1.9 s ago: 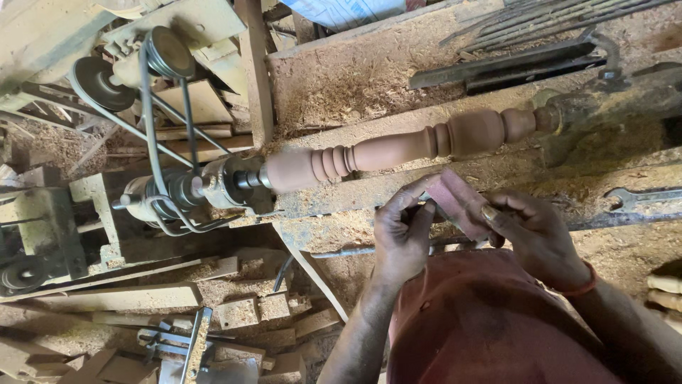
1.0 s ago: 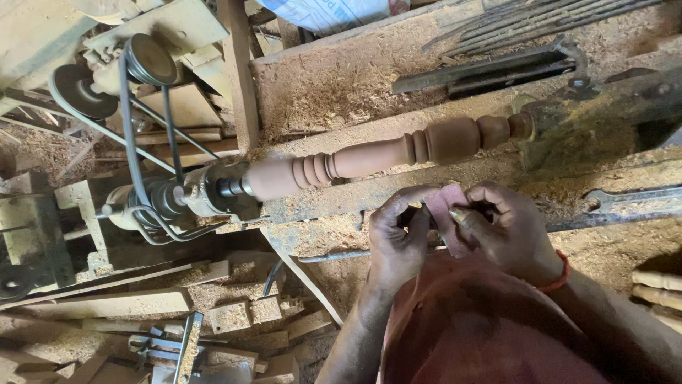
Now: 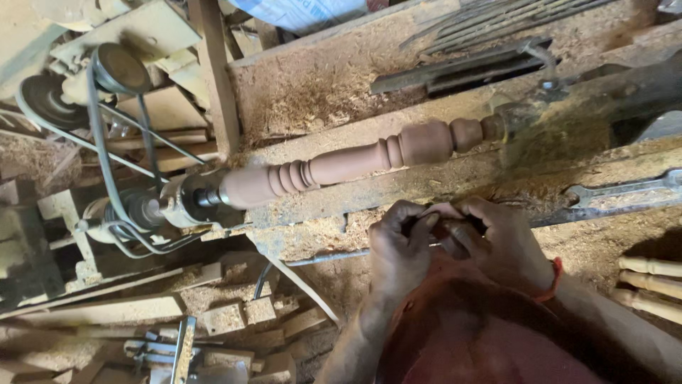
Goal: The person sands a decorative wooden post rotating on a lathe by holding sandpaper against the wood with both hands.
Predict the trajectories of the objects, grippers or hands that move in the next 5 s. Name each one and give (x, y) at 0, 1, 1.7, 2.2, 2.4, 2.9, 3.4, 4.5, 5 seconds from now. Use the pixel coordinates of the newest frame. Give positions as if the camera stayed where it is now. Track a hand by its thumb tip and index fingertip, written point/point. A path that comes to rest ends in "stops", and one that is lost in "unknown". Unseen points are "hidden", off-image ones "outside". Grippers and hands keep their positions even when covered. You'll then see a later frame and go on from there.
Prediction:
reddish piece of sandpaper: (444, 219) (451, 226) (460, 226) (465, 227) (466, 228) (454, 221) (431, 217) (443, 225) (467, 221)
left hand: (425, 217)/(433, 215) (435, 216)/(441, 203) (448, 223)/(445, 203) (442, 224)/(442, 208) (440, 223)/(440, 209) (427, 217)/(426, 206) (405, 216)/(403, 203) (430, 242)/(433, 224) (445, 229)/(454, 215)
right hand: (450, 227)/(449, 215) (453, 232)/(469, 229) (474, 197)/(471, 201) (478, 199)/(471, 209) (485, 192)/(481, 221) (466, 235)/(464, 215) (464, 243)/(453, 215) (453, 244)/(441, 195) (468, 226)/(473, 216)

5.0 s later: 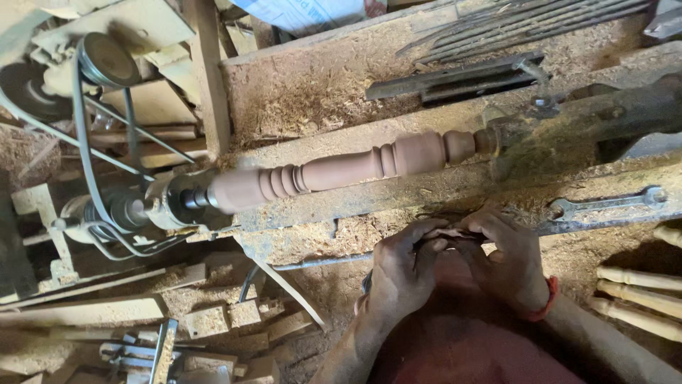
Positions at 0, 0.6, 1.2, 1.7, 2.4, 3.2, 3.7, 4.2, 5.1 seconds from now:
reddish piece of sandpaper: (455, 233) (479, 202) (507, 161) (497, 131) (478, 142) (474, 148) (471, 143) stops
left hand: (433, 240)/(442, 226) (475, 201)/(480, 196) (504, 159)/(532, 137) (492, 138)/(513, 129) (472, 145)/(487, 135) (470, 145)/(481, 140) (467, 142)/(474, 138) (463, 140)/(465, 139) (455, 136)/(456, 139)
right hand: (456, 236)/(461, 228) (475, 242)/(486, 213) (527, 179)/(519, 179) (508, 165)/(508, 147) (486, 179)/(479, 146) (483, 177)/(475, 157) (483, 173)/(476, 149) (480, 168)/(475, 152) (492, 166)/(477, 152)

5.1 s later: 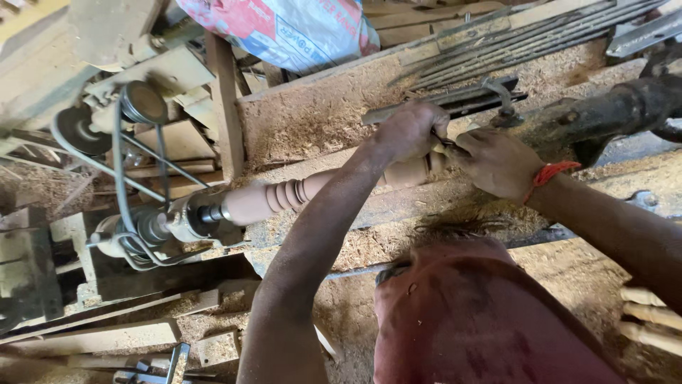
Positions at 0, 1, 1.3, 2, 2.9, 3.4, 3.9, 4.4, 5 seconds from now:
left hand: (433, 138)/(434, 140) (436, 150)/(450, 140) (437, 147)/(448, 141) (436, 148)/(434, 145) (429, 147)/(432, 146) (429, 143)/(434, 147) (434, 146)/(432, 146) (434, 144)/(432, 144) (441, 147)/(446, 143)
right hand: (467, 163)/(453, 150) (455, 173)/(447, 157) (460, 176)/(443, 146) (461, 182)/(450, 160) (459, 168)/(446, 150) (453, 166)/(445, 155) (454, 174)/(445, 157) (459, 175)/(448, 154) (464, 158)/(451, 147)

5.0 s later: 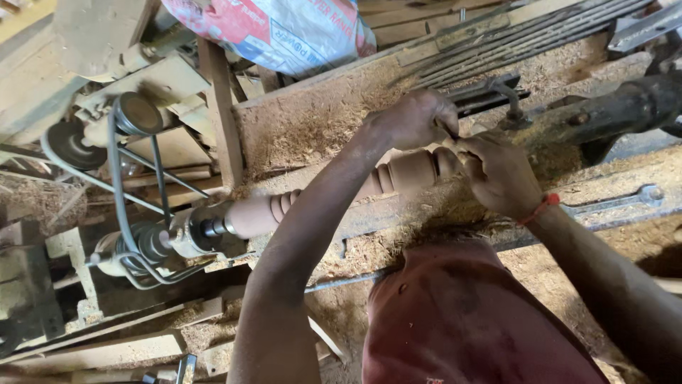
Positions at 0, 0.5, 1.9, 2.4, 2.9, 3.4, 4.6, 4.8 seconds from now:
reddish piece of sandpaper: (451, 139) (459, 148) (453, 156) (455, 154) (455, 158) (454, 161) stops
left hand: (445, 145)/(451, 140) (456, 143)/(459, 140) (438, 151)/(448, 148) (442, 145)/(448, 145) (444, 156)/(450, 142) (448, 155)/(447, 140) (455, 160)/(435, 149) (452, 155)/(436, 148)
right hand: (470, 156)/(457, 145) (473, 160)/(475, 154) (449, 166)/(454, 145) (456, 163)/(455, 142) (457, 167)/(457, 154) (455, 165)/(456, 152) (460, 163)/(449, 151) (464, 160)/(451, 146)

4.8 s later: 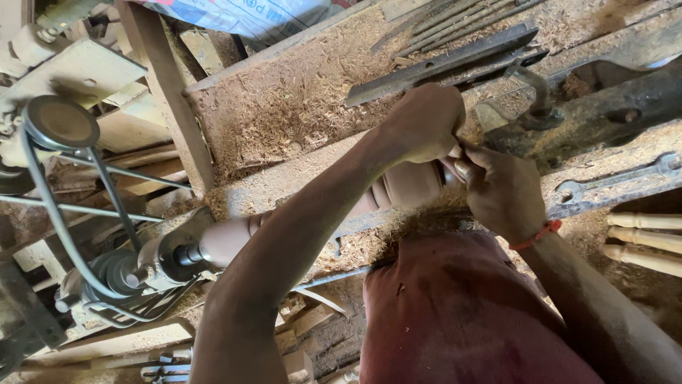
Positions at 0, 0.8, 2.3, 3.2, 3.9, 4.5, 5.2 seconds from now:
reddish piece of sandpaper: (454, 160) (496, 126) (454, 148) (452, 151) (450, 142) (447, 143) (456, 127)
left hand: (455, 148)/(435, 143) (485, 124)/(495, 116) (448, 156)/(467, 132) (452, 146)/(447, 150) (446, 134)/(446, 140) (441, 126)/(442, 131) (456, 116)/(463, 116)
right hand: (471, 159)/(454, 140) (506, 152)/(511, 120) (471, 173)/(459, 152) (480, 160)/(469, 151) (471, 159)/(465, 145) (461, 158)/(448, 148) (478, 146)/(461, 143)

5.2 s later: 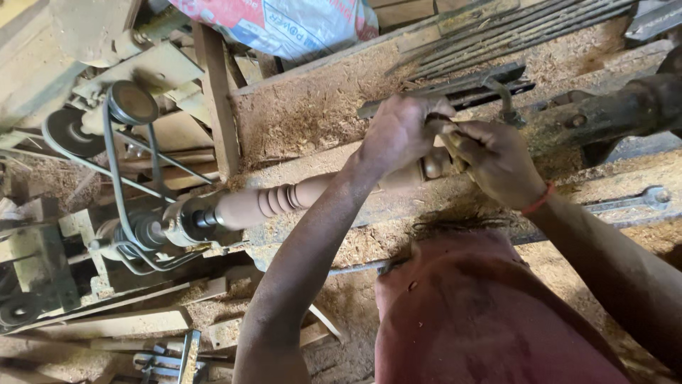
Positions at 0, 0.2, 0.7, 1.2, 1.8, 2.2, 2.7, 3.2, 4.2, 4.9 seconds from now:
reddish piece of sandpaper: (440, 125) (438, 139) (430, 148) (430, 145) (432, 138) (431, 145) stops
left hand: (442, 118)/(447, 118) (436, 133)/(443, 131) (428, 147)/(427, 145) (436, 146)/(439, 137) (439, 137)/(431, 135) (432, 143)/(429, 139) (430, 147)/(435, 136) (422, 140)/(422, 144) (429, 142)/(427, 137) (430, 148)/(427, 139)
right hand: (456, 138)/(444, 138) (446, 155)/(440, 162) (434, 172)/(425, 152) (437, 166)/(432, 139) (441, 150)/(435, 148) (439, 167)/(437, 140) (436, 171)/(439, 147) (443, 178)/(441, 167) (432, 166)/(426, 155) (433, 161)/(431, 143)

